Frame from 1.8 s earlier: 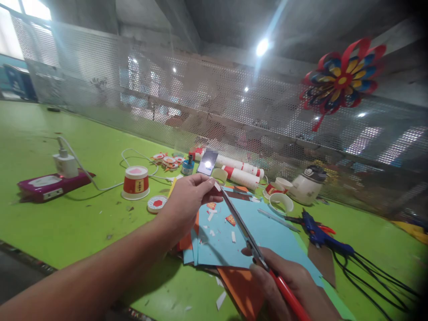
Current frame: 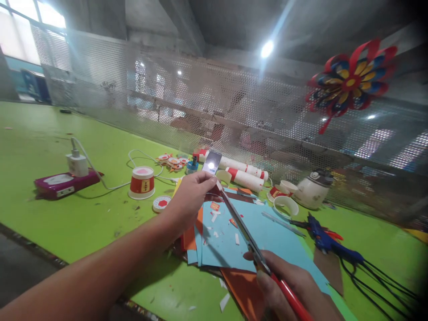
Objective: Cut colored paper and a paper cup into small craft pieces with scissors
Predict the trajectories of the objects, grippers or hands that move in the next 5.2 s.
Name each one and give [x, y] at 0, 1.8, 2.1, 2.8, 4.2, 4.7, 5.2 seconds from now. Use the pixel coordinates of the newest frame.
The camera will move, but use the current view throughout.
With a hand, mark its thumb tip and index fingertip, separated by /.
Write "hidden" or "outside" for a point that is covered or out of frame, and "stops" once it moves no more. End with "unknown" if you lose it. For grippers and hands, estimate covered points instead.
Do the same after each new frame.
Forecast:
red and yellow handled scissors: hidden hidden [255, 258] [255, 263] [285, 226] [289, 232] [280, 232]
small white paper cup snippet: [219, 186] [219, 189] [219, 189] [218, 189] [233, 198] [224, 191] [220, 187]
left hand: [221, 178]/[221, 186] [220, 184]/[221, 189] [220, 184]/[221, 190] [219, 183]/[220, 189] [239, 204]/[234, 207] [227, 192]/[223, 195] [223, 193]/[221, 194]

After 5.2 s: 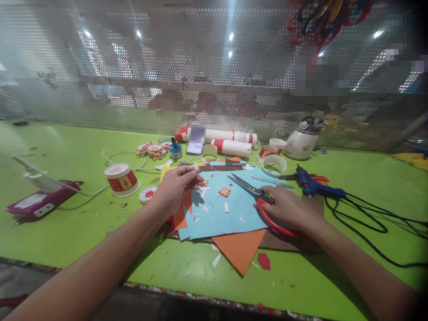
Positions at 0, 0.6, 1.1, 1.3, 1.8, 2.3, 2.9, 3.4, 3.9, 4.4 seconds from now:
red and yellow handled scissors: [259, 194] [267, 212] stops
small white paper cup snippet: [197, 167] [198, 166] [191, 165] [191, 166] [192, 169] [220, 195] [224, 201] [223, 197] [228, 198] [230, 198]
small red and gold patterned cutout: [204, 183] hidden hidden hidden hidden [223, 202] [225, 207] [223, 203] [201, 186] [202, 185]
left hand: [201, 171]/[200, 173] [200, 172]/[202, 174] [194, 169]/[195, 170] [196, 171]/[195, 171] [197, 171]/[197, 172] [225, 199]/[222, 204] [229, 207]/[228, 213] [227, 204]/[226, 208] [205, 188]/[203, 183] [195, 184]/[198, 182]
right hand: [261, 200]/[262, 190] [239, 196]/[237, 188] [208, 192]/[208, 185] [207, 196]/[205, 189] [207, 194]/[205, 188] [235, 217]/[233, 223] [233, 206]/[226, 210] [231, 202]/[225, 203] [234, 199]/[231, 200] [237, 198]/[234, 202]

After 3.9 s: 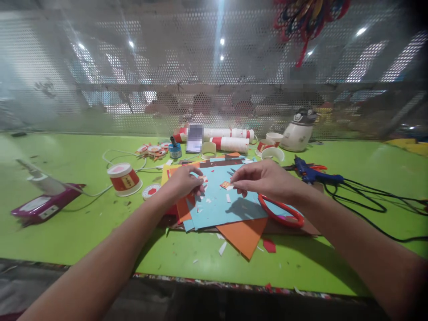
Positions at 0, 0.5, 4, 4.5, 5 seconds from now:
small white paper cup snippet: [230, 186] [232, 186] [218, 174] [218, 170] [223, 174]
left hand: [207, 181]/[205, 176] [196, 178]/[199, 176] [225, 170]/[218, 171] [223, 168]/[216, 168] [227, 173]/[221, 174]

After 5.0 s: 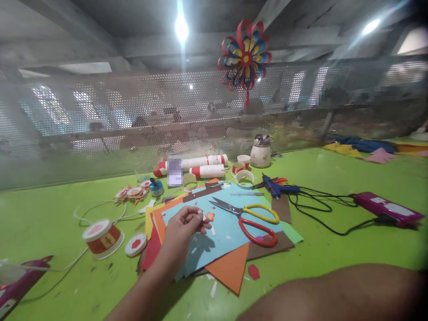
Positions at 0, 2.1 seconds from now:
red and yellow handled scissors: [242, 214] [231, 237]
small white paper cup snippet: [203, 215] [185, 198]
left hand: [206, 214]/[201, 214] [186, 195]/[186, 200]
right hand: outside [228, 249]/[226, 249]

